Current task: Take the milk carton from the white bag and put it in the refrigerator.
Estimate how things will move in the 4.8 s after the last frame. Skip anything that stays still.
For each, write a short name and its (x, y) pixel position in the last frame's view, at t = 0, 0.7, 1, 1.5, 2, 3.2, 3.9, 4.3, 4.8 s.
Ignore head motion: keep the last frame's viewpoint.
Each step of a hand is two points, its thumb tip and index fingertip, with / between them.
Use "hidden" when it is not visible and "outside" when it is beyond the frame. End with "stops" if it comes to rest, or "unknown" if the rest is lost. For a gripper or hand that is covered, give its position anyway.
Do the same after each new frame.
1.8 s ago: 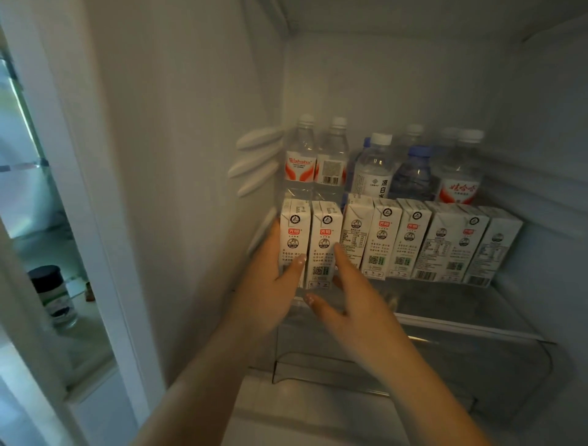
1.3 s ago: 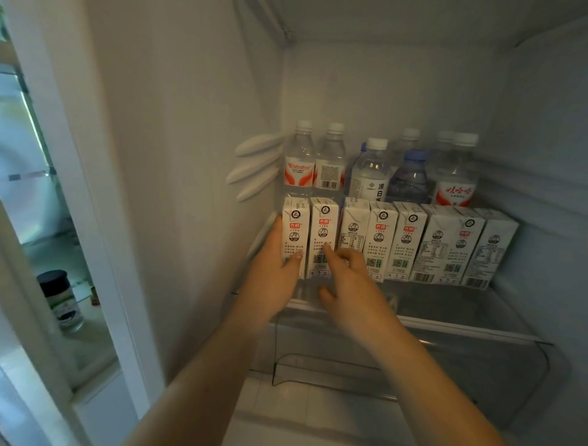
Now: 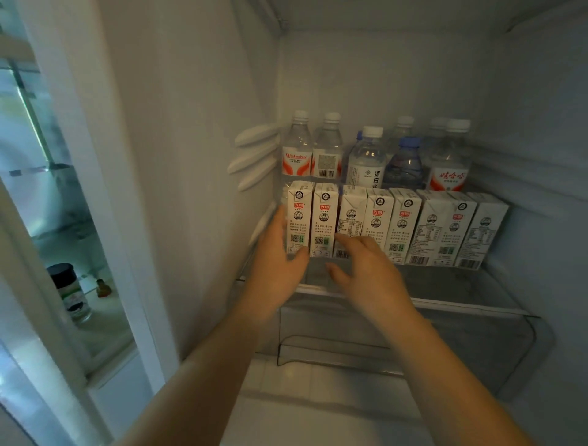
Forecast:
left hand: (312, 245)/(304, 202) outside unknown
right hand: (326, 262)/(335, 225) outside unknown

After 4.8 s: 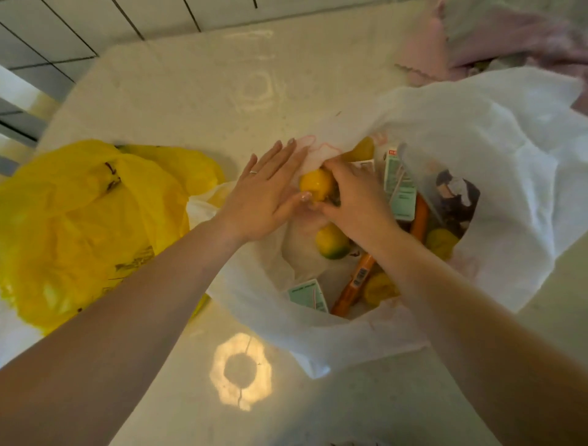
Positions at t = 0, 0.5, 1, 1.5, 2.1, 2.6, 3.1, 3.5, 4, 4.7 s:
white and green milk carton: (362, 168) (362, 168) (315, 179) (312, 159) (301, 179) (305, 178) (287, 158) (77, 216) outside hidden
white and green milk carton: (360, 232) (360, 232) (360, 232) (360, 232) (360, 232) (340, 217) (343, 192) (35, 331) hidden hidden
small orange citrus fruit: (317, 185) (307, 212) (299, 237) (299, 237) (299, 237) (299, 237) (299, 237) (299, 237) hidden hidden
left hand: (311, 192)/(301, 145) (310, 226)/(315, 192) (305, 200)/(294, 158) (300, 177)/(283, 138) (293, 179)/(280, 157) (302, 179)/(288, 150) (286, 172)/(257, 120) (32, 241)/outside outside unknown
right hand: (308, 199)/(317, 162) (306, 235)/(304, 195) (310, 189)/(300, 156) (308, 176)/(313, 138) (338, 210)/(344, 165) (333, 228)/(340, 183) (345, 207)/(356, 137) (199, 232)/(72, 77) unknown

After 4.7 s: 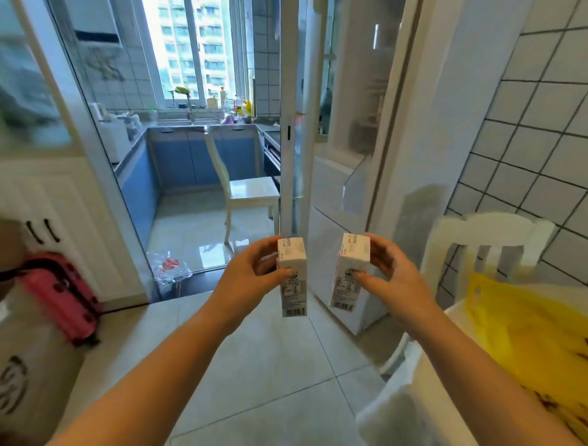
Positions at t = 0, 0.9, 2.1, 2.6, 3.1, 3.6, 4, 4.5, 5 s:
white and green milk carton: (293, 277) (238, 141) (353, 101) (381, 102) (386, 105) (390, 107) (404, 110) (416, 112) (417, 112)
white and green milk carton: (350, 271) (259, 138) (360, 100) (387, 102) (391, 105) (395, 107) (410, 110) (424, 113) (426, 112)
left hand: (288, 269)/(286, 238) (238, 139)/(235, 127) (358, 102)/(362, 90) (387, 102)/(391, 90) (392, 105)/(397, 94) (391, 116)/(398, 101) (405, 119)/(413, 104) (417, 121)/(425, 107) (418, 121)/(426, 107)
right hand: (352, 273)/(362, 235) (264, 144)/(268, 125) (368, 106)/(375, 91) (395, 105)/(403, 93) (401, 108)/(406, 96) (398, 116)/(409, 101) (413, 117)/(423, 104) (425, 121)/(439, 107) (424, 122)/(438, 106)

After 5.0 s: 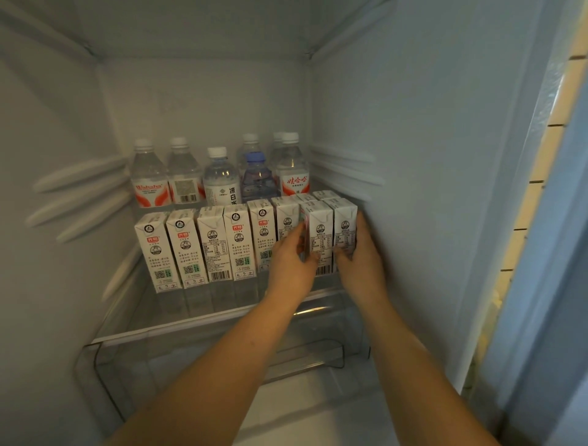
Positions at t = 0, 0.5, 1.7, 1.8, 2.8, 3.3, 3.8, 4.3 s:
white and green milk carton: (319, 238) (311, 248) hidden hidden hidden hidden hidden hidden
white and green milk carton: (344, 234) (338, 244) hidden hidden hidden hidden hidden hidden
left hand: (319, 254)/(313, 218) (286, 316)/(271, 264) unknown
right hand: (336, 251)/(345, 209) (313, 318)/(334, 252) unknown

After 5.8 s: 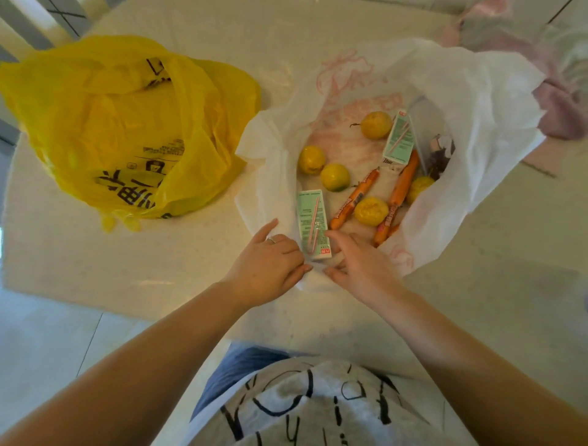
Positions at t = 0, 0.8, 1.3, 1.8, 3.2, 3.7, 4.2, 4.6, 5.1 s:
white and green milk carton: (313, 223) (317, 208) (312, 186) (306, 172) (365, 121) (363, 125) (358, 102) (250, 43) outside
white and green milk carton: (398, 142) (398, 142) (398, 142) (398, 142) (397, 148) (386, 168) (400, 130) (327, 35) outside
left hand: (308, 263)/(297, 269) (309, 236)/(305, 194) (329, 201)/(311, 162) (323, 178)/(304, 148) (374, 130)/(373, 97) (375, 131)/(369, 102) (363, 111)/(358, 72) (258, 52)/outside outside
right hand: (323, 265)/(325, 229) (323, 231)/(329, 186) (327, 200)/(323, 158) (335, 184)/(327, 161) (395, 122)/(409, 112) (378, 144)/(396, 130) (393, 125)/(426, 75) (320, 59)/outside outside

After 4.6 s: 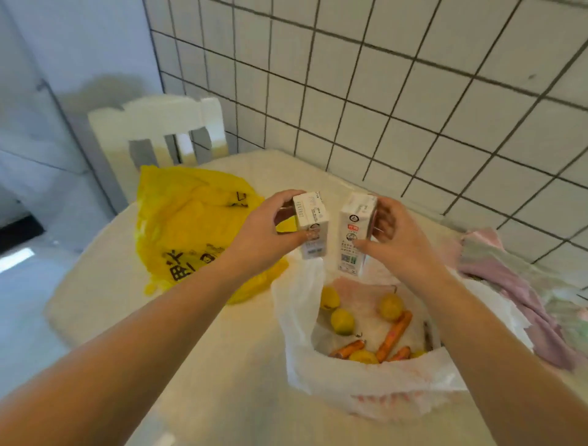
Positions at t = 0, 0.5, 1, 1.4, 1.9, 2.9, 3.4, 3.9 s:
white and green milk carton: (311, 224) outside outside outside outside outside outside outside
white and green milk carton: (356, 234) (4, 251) outside outside outside outside outside outside
left hand: (315, 232)/(308, 193) outside outside outside outside outside outside outside
right hand: (349, 245)/(364, 200) (4, 265)/outside outside outside outside outside outside outside

